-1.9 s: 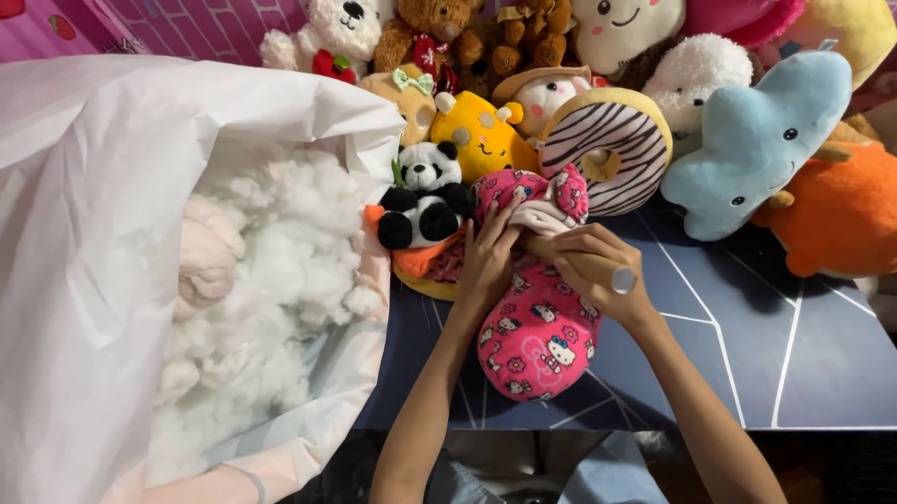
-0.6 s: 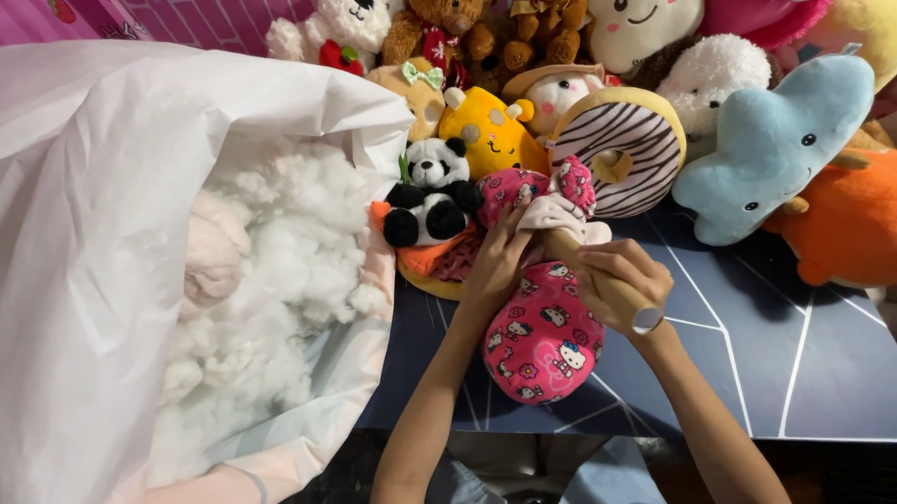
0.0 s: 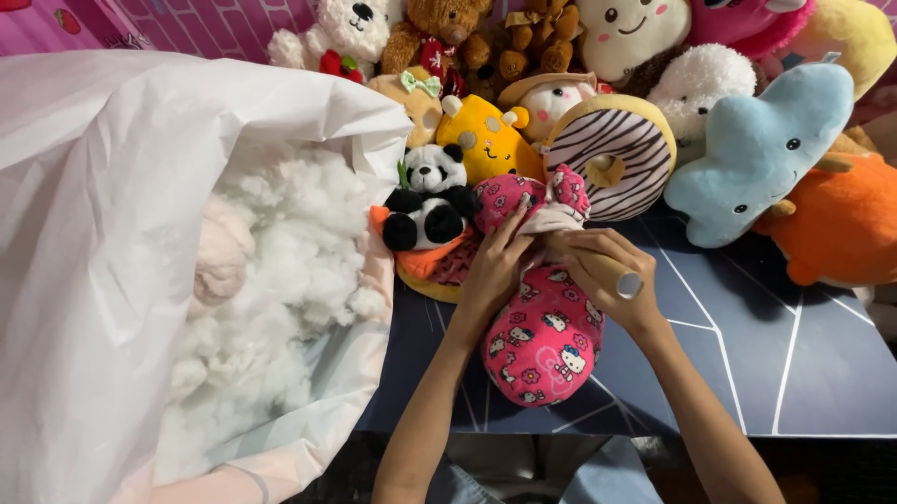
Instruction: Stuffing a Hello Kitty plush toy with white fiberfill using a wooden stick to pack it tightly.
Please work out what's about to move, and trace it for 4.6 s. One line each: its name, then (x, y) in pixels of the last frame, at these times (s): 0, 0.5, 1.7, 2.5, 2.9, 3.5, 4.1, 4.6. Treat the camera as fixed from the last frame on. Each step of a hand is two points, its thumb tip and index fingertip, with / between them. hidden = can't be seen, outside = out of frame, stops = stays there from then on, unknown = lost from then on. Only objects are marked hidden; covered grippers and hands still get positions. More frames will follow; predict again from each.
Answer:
wooden stick: (594, 267) (587, 253) (576, 242) (650, 254) (633, 261) stops
left hand: (533, 251)/(538, 230) (531, 255)/(535, 215) (511, 255)/(529, 234) (514, 234)/(529, 229) (464, 220)/(493, 207) (439, 301)/(433, 248) (346, 409)/(279, 379) (331, 407)/(278, 377)
right hand: (561, 256)/(562, 246) (549, 253)/(551, 245) (546, 242)/(550, 235) (633, 251)/(636, 243) (662, 267)/(626, 241) (654, 254)/(648, 234) (368, 339)/(307, 309) (357, 303)/(337, 311)

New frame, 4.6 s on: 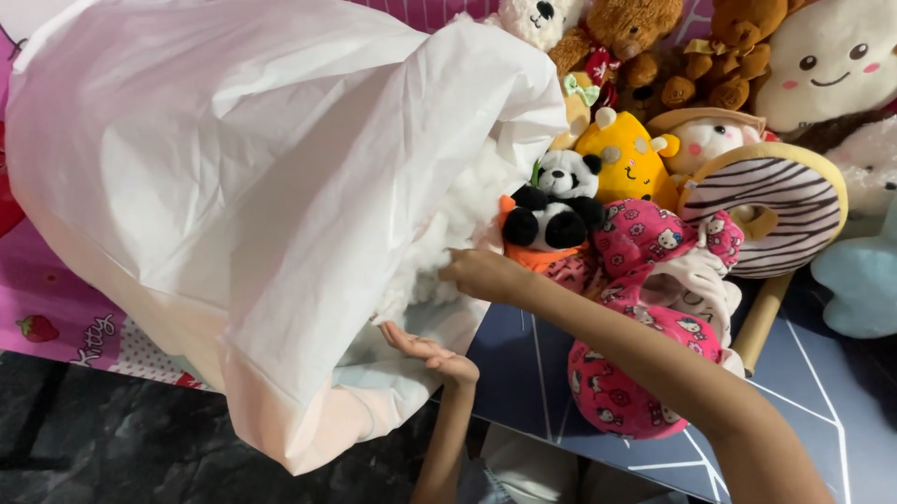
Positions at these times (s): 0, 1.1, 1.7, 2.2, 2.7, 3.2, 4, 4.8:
pink Hello Kitty plush toy: (648, 315) (648, 315) (660, 336) (656, 335) (652, 333) (653, 331) (654, 339) (654, 339)
small white fiberfill tuft: (437, 269) (711, 245) (725, 291) (681, 305) (688, 285) hidden hidden hidden
left hand: (432, 366)/(385, 324) (549, 341)/(544, 312) (671, 304)/(687, 288) (665, 294)/(676, 288) (677, 307)/(670, 299) (673, 292)/(664, 289) (469, 299)/(431, 271) (463, 302)/(477, 312)
right hand: (459, 280)/(437, 282) (690, 269)/(702, 240) (724, 331)/(708, 301) (687, 320)/(690, 315) (694, 293)/(727, 256) (698, 299)/(748, 225) (585, 247)/(587, 197) (469, 189)/(453, 154)

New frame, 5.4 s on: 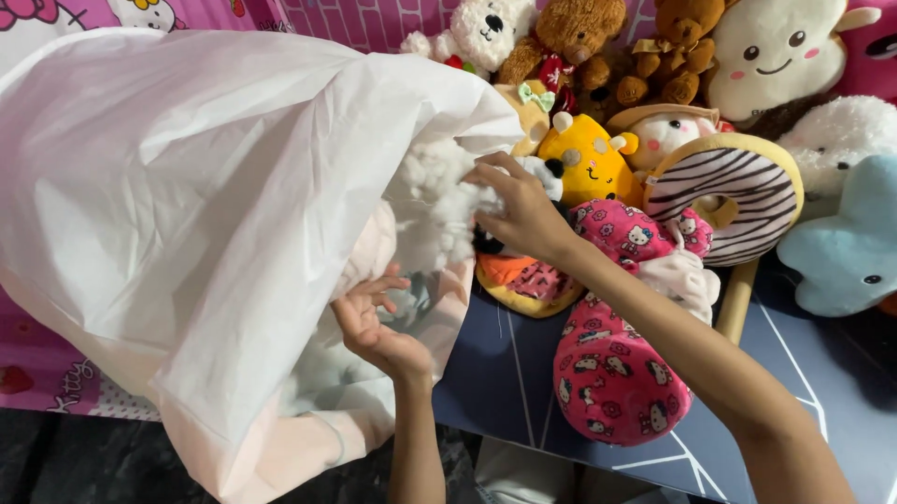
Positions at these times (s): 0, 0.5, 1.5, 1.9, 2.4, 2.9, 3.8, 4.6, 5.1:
pale pink fiberfill clump: (370, 246) (391, 229) (422, 203) (471, 222) (513, 228) (609, 234) (736, 254) (765, 320) (765, 320)
large white fiberfill clump: (455, 210) (474, 243) (485, 271) (522, 236) (573, 227) (690, 224) (870, 240) outside outside
left hand: (358, 343)/(382, 292) (332, 234)/(342, 225) (426, 226)/(449, 241) (488, 265)/(459, 231) (546, 274)/(528, 240) (486, 249)/(488, 219) (626, 255)/(635, 235) (739, 280)/(759, 267) (651, 306)/(657, 285)
right hand: (479, 215)/(461, 185) (514, 257)/(485, 242) (512, 272)/(483, 256) (528, 229)/(515, 207) (542, 247)/(560, 219) (652, 238)/(667, 206) (811, 260)/(800, 213) (841, 352)/outside (764, 341)/(808, 321)

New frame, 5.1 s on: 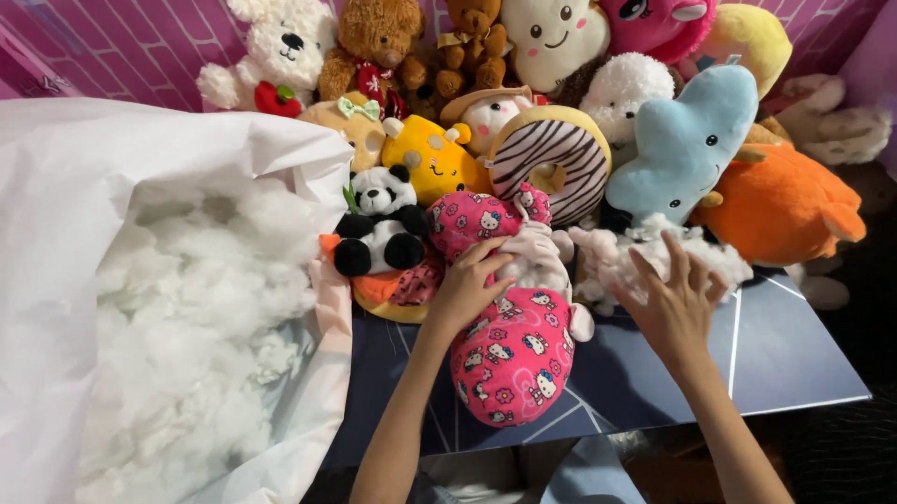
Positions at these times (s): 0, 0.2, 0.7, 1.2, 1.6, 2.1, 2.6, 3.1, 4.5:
pale pink fiberfill clump: (601, 265) (609, 257) (619, 211) (503, 268) (502, 264) (510, 266) (505, 262) (512, 264) hidden
left hand: (515, 280)/(514, 260) (505, 276)/(504, 250) (495, 275)/(505, 248) (485, 277)/(496, 243) (501, 276)/(499, 254) (498, 276)/(509, 255) (488, 268)/(496, 250) (503, 277)/(501, 248) (493, 265)/(491, 240)
right hand: (611, 282)/(637, 254) (631, 277)/(635, 260) (614, 230)/(624, 221) (533, 280)/(521, 262) (515, 280)/(519, 251) (516, 263)/(528, 240) (523, 272)/(527, 241) (538, 258)/(536, 253) (531, 249)/(537, 242)

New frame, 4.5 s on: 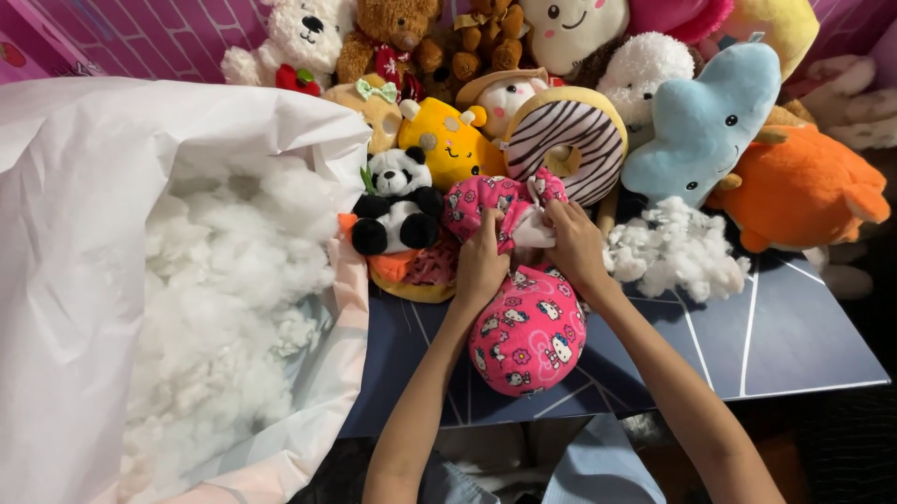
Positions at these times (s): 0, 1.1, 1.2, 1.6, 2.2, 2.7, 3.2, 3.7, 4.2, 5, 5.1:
small white fiberfill tuft: hidden hidden hidden (614, 252) (535, 249) (552, 245) (564, 263) hidden hidden hidden hidden
left hand: (507, 247)/(506, 223) (505, 240)/(512, 243) (505, 240)/(514, 237) (504, 240)/(512, 238) (502, 245)/(511, 234) (514, 253)/(514, 236) (499, 249)/(503, 253) (519, 252)/(495, 254) (507, 251)/(502, 246) (501, 253)/(512, 237) (502, 257)/(515, 239)
right hand: (545, 233)/(551, 225) (575, 242)/(567, 210) (609, 256)/(602, 220) (608, 266)/(596, 249) (546, 255)/(532, 229) (534, 274)/(519, 242) (592, 278)/(582, 255) (632, 276)/(607, 247) (577, 225)/(575, 227) (614, 272)/(608, 259) (624, 264)/(621, 250)

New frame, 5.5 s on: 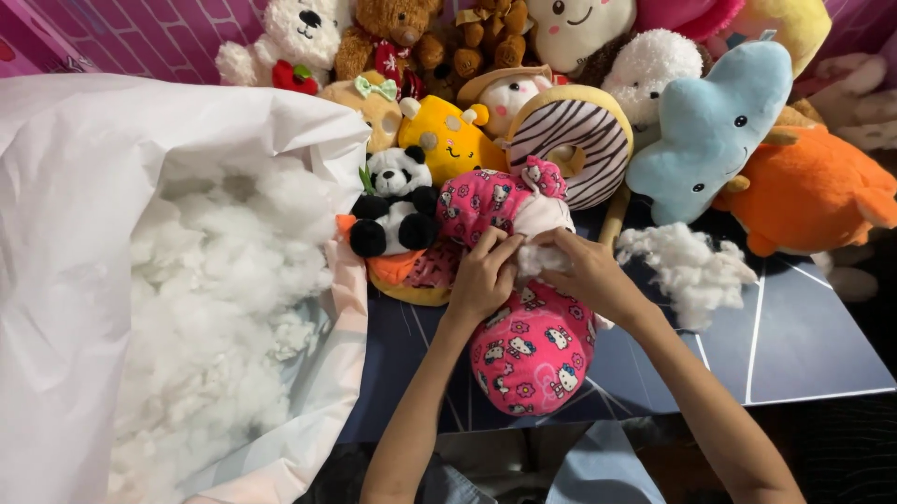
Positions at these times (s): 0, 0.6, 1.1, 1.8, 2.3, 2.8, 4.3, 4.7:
small white fiberfill tuft: (541, 259) (539, 256) (537, 253) (522, 246) (525, 243) hidden hidden hidden
left hand: (509, 265)/(524, 243) (503, 248)/(519, 236) (503, 248)/(509, 244) (509, 253)/(509, 226) (527, 272)/(513, 230) (508, 262)/(522, 247) (517, 237)/(511, 221) (530, 247)/(539, 231)
right hand: (543, 278)/(535, 243) (521, 229)/(533, 209) (541, 260)/(537, 224) (535, 261)/(528, 234) (545, 246)/(540, 226) (561, 261)/(560, 241) (557, 240)/(565, 216) (584, 239)/(584, 232)

